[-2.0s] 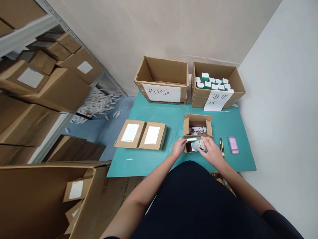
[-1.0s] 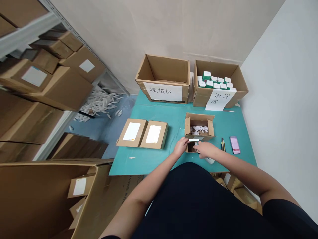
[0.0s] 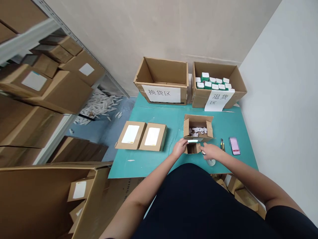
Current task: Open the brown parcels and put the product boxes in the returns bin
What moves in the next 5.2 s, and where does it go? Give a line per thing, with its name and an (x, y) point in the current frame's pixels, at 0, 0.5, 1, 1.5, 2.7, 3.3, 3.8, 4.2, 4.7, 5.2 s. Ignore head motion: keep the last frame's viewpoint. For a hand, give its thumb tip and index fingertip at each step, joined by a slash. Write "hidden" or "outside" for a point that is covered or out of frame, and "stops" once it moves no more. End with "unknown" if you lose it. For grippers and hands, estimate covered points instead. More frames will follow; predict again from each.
frosted bottle with silver cap: (210, 160) (207, 157) (194, 148) (192, 150) stops
right hand: (206, 157)/(200, 150) (208, 156)/(201, 147) (198, 151)/(195, 140) (194, 155)/(187, 149) (192, 154)/(184, 150) (189, 154)/(185, 147) (195, 148)/(194, 141) (199, 148)/(195, 141) (198, 147)/(196, 143) (197, 147)/(193, 144)

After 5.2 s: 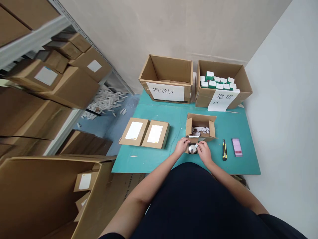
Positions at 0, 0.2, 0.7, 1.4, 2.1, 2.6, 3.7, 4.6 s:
left hand: (189, 141)/(190, 142) (189, 141)/(190, 143) (189, 141)/(190, 143) (190, 141)/(191, 141) (191, 150)/(192, 146) (191, 154)/(192, 150) (192, 156)/(189, 143) (192, 156)/(193, 138)
right hand: (198, 147)/(195, 143) (198, 147)/(195, 143) (198, 146)/(195, 145) (198, 147)/(197, 142) (198, 148)/(196, 145) (197, 154)/(195, 150) (195, 153)/(194, 146) (197, 158)/(206, 142)

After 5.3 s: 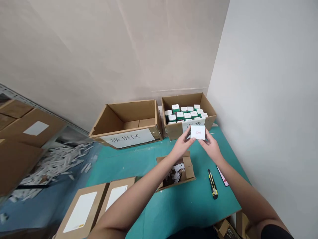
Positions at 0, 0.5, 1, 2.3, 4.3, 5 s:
small white and green product box: (198, 132) (203, 96) (203, 97) (201, 104) stops
open brown parcel with paper filling: (175, 171) (175, 171) (175, 171) (175, 171) (190, 224) outside
left hand: (196, 138)/(192, 125) (202, 97)/(201, 90) (201, 98)/(201, 93) (194, 106)/(194, 103) outside/(174, 226) outside
right hand: (199, 140)/(203, 126) (203, 98)/(206, 91) (201, 99)/(205, 94) (196, 104)/(196, 103) outside outside

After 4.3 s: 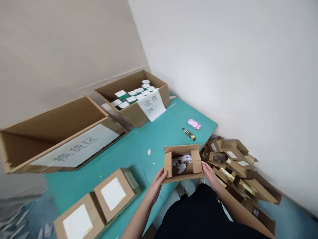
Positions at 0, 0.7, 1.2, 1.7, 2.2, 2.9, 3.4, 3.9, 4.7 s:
open brown parcel with paper filling: (183, 163) (230, 171) (274, 178) (274, 178) (274, 178) hidden hidden hidden hidden
taped brown parcel with white labels: (117, 192) (117, 192) (117, 192) (117, 192) (117, 192) (117, 192) (117, 192) (117, 192) (161, 174)
left hand: (166, 171)/(168, 165) (242, 168)/(236, 161) (281, 166)/(272, 160) (265, 161)/(259, 159) (227, 156)/(222, 153) (149, 223)/(149, 213) outside (124, 207)/(125, 206) (145, 191)/(146, 189)
right hand: (204, 165)/(199, 162) (272, 185)/(260, 182) outside outside/(308, 199) (270, 165)/(261, 162) (190, 170)/(185, 168) (148, 186)/(148, 183) (113, 176)/(114, 171) (170, 159)/(172, 160)

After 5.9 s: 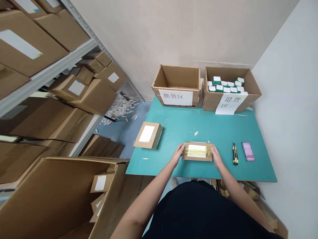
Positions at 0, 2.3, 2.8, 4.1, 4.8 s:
taped brown parcel with white labels: (197, 151) (199, 148) (200, 157) (199, 150) (198, 151)
left hand: (184, 144)/(185, 144) (186, 144)/(187, 144) (187, 154)/(187, 152) stops
right hand: (212, 147)/(210, 143) (215, 145)/(212, 143) (214, 154)/(212, 152) (234, 154)/(235, 152) (230, 154)/(232, 154)

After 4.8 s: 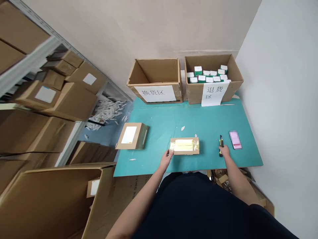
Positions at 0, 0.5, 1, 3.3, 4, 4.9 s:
yellow and black utility knife: (221, 145) (199, 143) (183, 148) (187, 145) (202, 146) (217, 150)
right hand: (218, 145)/(220, 145) (201, 148)/(202, 144) (190, 152)/(186, 146) (197, 146)/(188, 145) (214, 147)/(204, 146) (222, 153)/(215, 147)

